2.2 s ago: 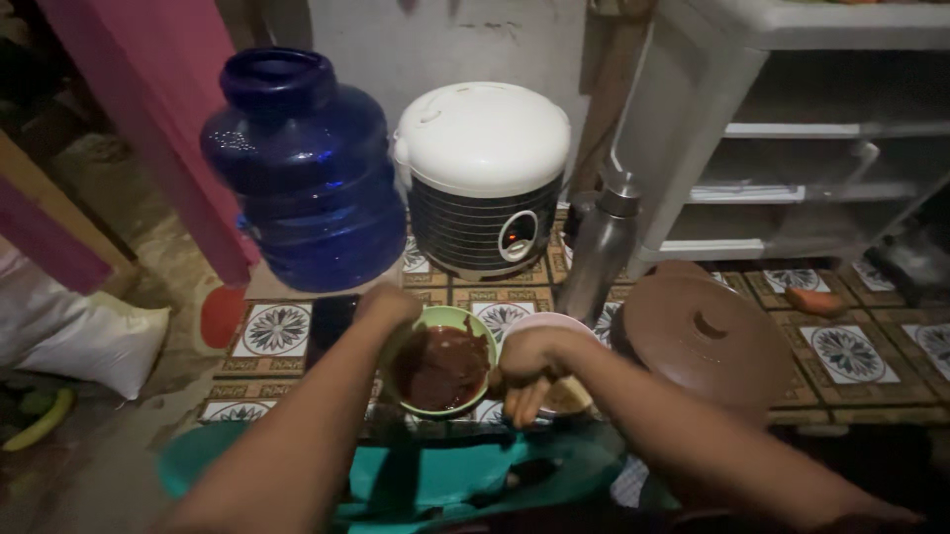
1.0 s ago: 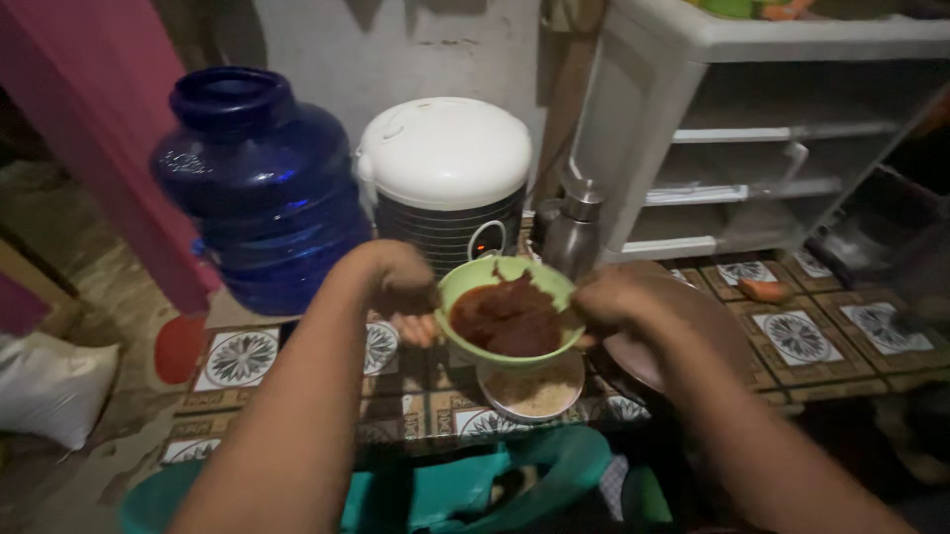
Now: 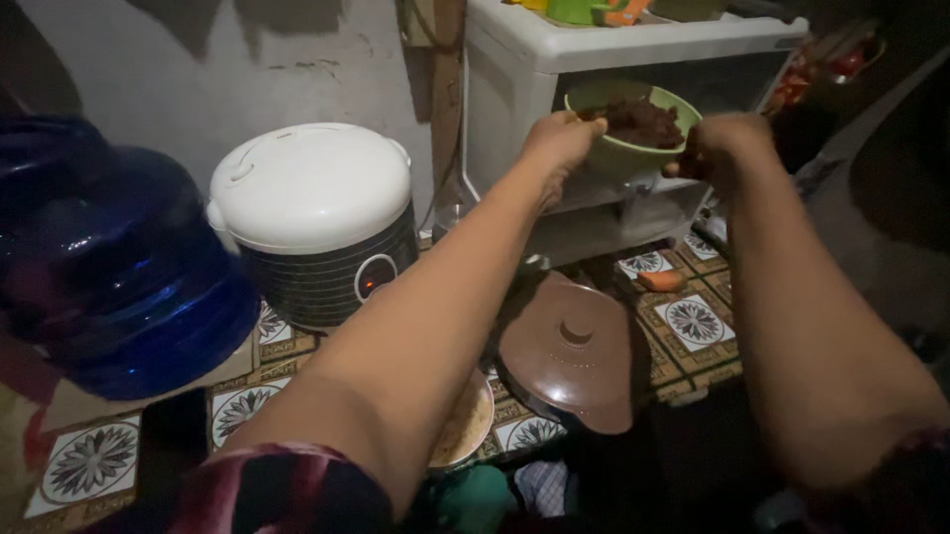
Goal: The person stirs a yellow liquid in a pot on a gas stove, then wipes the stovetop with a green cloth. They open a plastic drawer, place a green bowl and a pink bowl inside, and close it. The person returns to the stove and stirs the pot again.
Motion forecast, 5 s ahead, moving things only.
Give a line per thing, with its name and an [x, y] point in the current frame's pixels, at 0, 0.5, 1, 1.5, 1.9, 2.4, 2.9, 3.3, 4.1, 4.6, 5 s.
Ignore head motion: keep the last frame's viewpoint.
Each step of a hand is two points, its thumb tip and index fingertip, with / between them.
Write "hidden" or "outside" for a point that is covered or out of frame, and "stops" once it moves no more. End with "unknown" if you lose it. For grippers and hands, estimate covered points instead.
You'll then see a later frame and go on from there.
green bowl of dark red paste: [631, 129] [606, 107] [583, 92] [583, 92] [583, 92] [583, 92] [583, 92] [583, 92] [583, 92] [583, 92] hidden
pink bowl of beige food: [462, 418] [462, 418] [462, 418] [462, 418] [462, 418] [462, 418] [462, 418] [434, 406] [582, 202] [621, 140] [640, 131]
left hand: [604, 121]/[596, 127] [593, 120]/[581, 120] [590, 122]/[568, 112] [567, 228]/[561, 238] [578, 393]/[566, 384] [558, 328]/[551, 305] [459, 334]/[445, 323] [392, 398]/[386, 394] [510, 243]/[514, 248] [630, 127]/[611, 131] [615, 66]/[588, 86]
right hand: [687, 145]/[685, 138] [652, 89]/[650, 91] [616, 87]/[606, 89] [602, 194]/[609, 204] [598, 318]/[612, 321] [590, 336]/[601, 338] [514, 361]/[516, 379] [480, 428]/[496, 411] [631, 208]/[635, 204] [673, 139]/[674, 136] [695, 141]/[689, 138]

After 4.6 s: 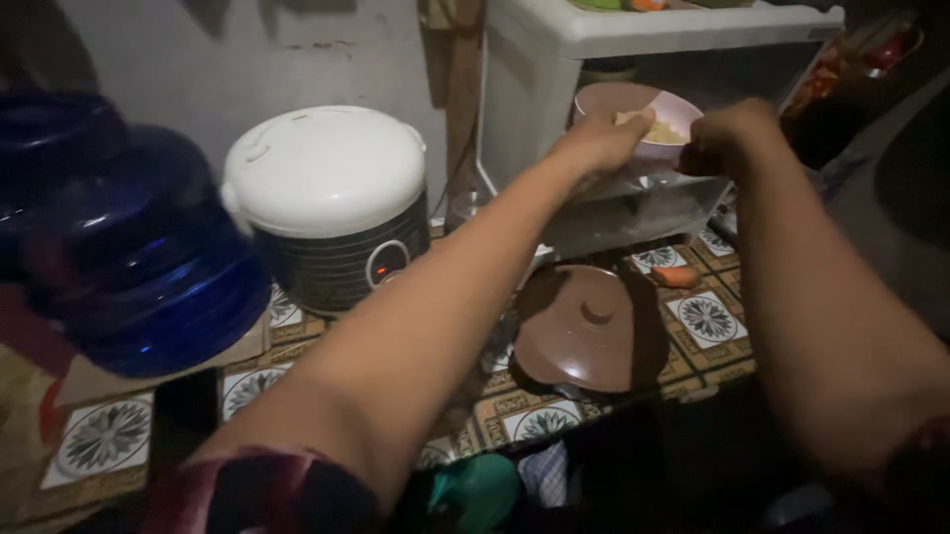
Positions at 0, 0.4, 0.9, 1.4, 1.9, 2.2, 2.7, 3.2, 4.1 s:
green bowl of dark red paste: [609, 70] hidden hidden hidden hidden [609, 64] hidden hidden [628, 84]
pink bowl of beige food: [641, 128] [664, 111] [657, 108] [650, 89] [657, 109] [659, 110] [644, 73] [598, 95] [581, 101]
left hand: [649, 115]/[627, 120] [631, 54]/[601, 75] [614, 59]/[598, 81] [631, 105]/[588, 82] [612, 63]/[588, 67] [587, 62]/[586, 74] [652, 78]/[620, 71] [630, 148]/[622, 140] [503, 247]/[409, 205]
right hand: [690, 128]/[690, 126] [712, 130]/[706, 128] [709, 127]/[705, 129] [690, 114]/[689, 119] [706, 128]/[709, 132] [713, 131]/[714, 136] [671, 105]/[676, 113] [628, 107]/[615, 109] [642, 233]/[645, 230]

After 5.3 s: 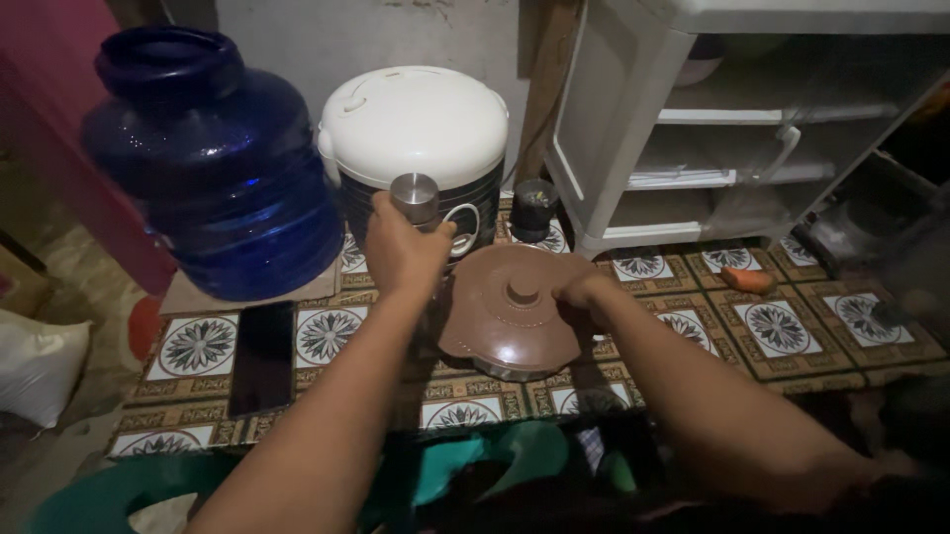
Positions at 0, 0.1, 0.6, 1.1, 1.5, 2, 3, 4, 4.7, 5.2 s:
brown lidded serving pot: [518, 310] [516, 309] [554, 323] [554, 323] [554, 323] [554, 323] hidden hidden hidden hidden
stainless steel bottle: [417, 237] [410, 236] [427, 266] [427, 266] [427, 266] hidden hidden hidden hidden hidden
left hand: [452, 226]/[394, 201] [453, 222]/[386, 195] [615, 167]/[575, 93] outside outside unknown
right hand: [548, 293]/[544, 276] [550, 287]/[549, 274] [685, 227]/[746, 180] outside unknown

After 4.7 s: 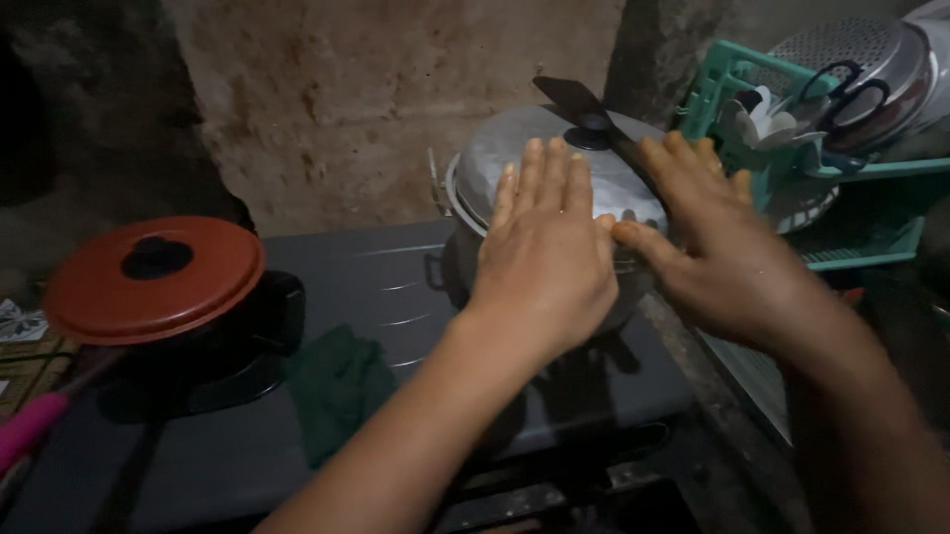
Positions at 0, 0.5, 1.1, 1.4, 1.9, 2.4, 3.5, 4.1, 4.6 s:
domed aluminium pot lid: [561, 166] [561, 166] [561, 166] [561, 166] [561, 166] [575, 175] [523, 67] [401, 206] [420, 238]
black spatula: [620, 144] [620, 144] [620, 144] [620, 144] [620, 144] [664, 160] [819, 43] [767, 47] [736, 125]
left hand: [604, 220]/[572, 154] [582, 177]/[547, 113] [576, 154]/[537, 99] [583, 151]/[557, 142] [592, 118]/[589, 92] [596, 131]/[591, 115] outside [352, 164]/[344, 150] [378, 207]/[371, 191]
right hand: [617, 233]/[649, 142] [599, 185]/[622, 96] [589, 167]/[600, 85] [622, 139]/[630, 101] [673, 205]/[706, 157] [660, 215]/[679, 164] [856, 94]/[838, 55] [836, 75]/[814, 49] [820, 110]/[805, 90]

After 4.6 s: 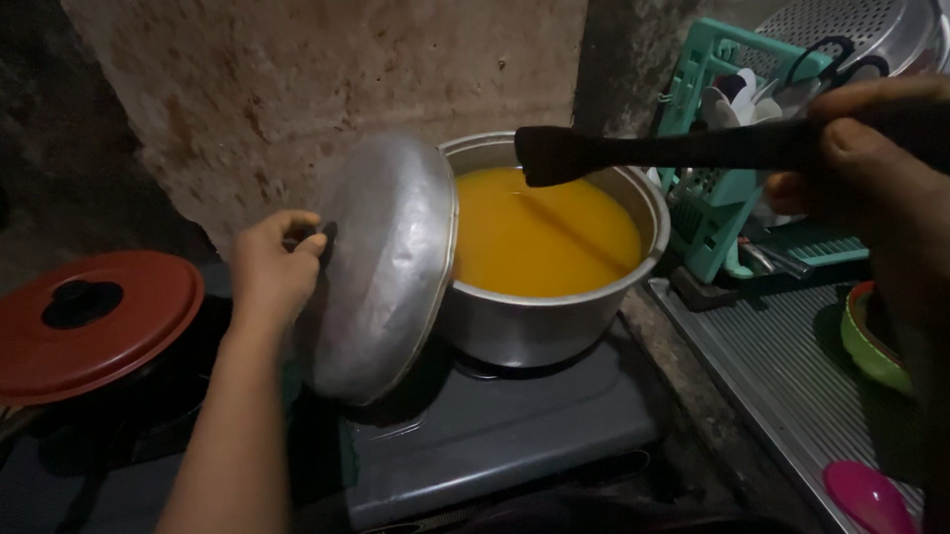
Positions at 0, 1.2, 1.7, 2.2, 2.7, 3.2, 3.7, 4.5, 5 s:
black spatula: [720, 148] [669, 246] [618, 280] [632, 259] [663, 244] [642, 258] [605, 271] [646, 246] [628, 251]
left hand: [321, 239]/[315, 220] [483, 285]/[463, 236] [516, 308]/[496, 256] [560, 298]/[509, 222] [464, 292]/[409, 222] [443, 295]/[398, 227] [358, 254]/[344, 209] [355, 283]/[326, 232] [349, 286]/[325, 230]
right hand: [836, 121]/[817, 92] [693, 228]/[692, 231] [615, 283]/[610, 268] [641, 260]/[641, 237] [668, 237]/[673, 221] [648, 253]/[655, 236] [611, 275]/[611, 255] [656, 240]/[661, 227] [637, 249]/[638, 235]

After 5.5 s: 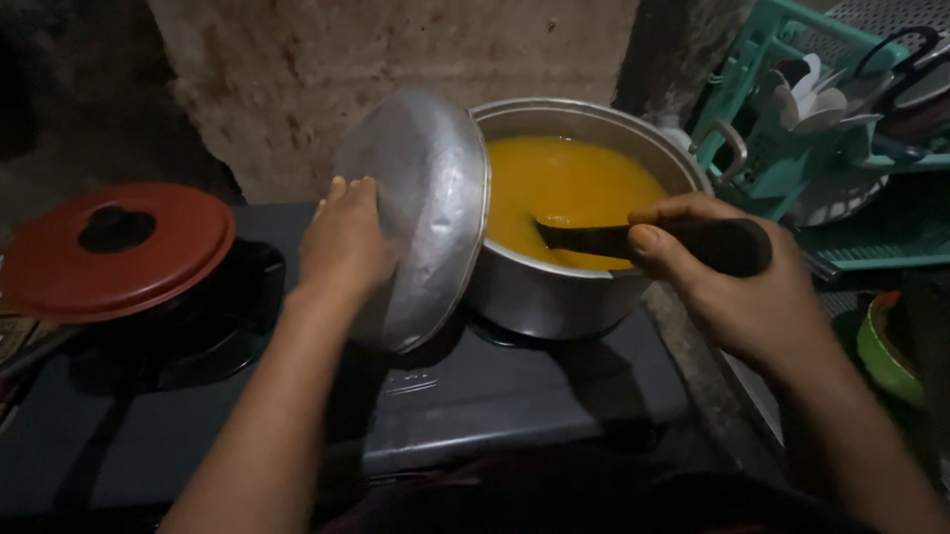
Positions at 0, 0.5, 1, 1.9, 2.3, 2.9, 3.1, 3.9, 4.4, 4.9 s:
black spatula: [638, 242] [648, 240] [672, 224] [669, 222] [616, 231] [642, 223] [671, 215] [698, 219] [655, 236] [680, 240]
left hand: [394, 242]/[366, 181] [385, 242]/[364, 183] [393, 244]/[368, 192] [393, 246]/[362, 183] [387, 245]/[362, 183] [391, 239]/[366, 186] [381, 239]/[366, 184] [348, 212]/[355, 178] [346, 217]/[352, 181] [474, 205]/[413, 127]
right hand: [639, 235]/[640, 221] [657, 232]/[657, 217] [675, 219]/[681, 203] [667, 211]/[670, 201] [615, 222]/[615, 210] [651, 212]/[653, 200] [680, 204]/[681, 192] [702, 212]/[699, 209] [659, 225]/[655, 224] [696, 220]/[690, 222]

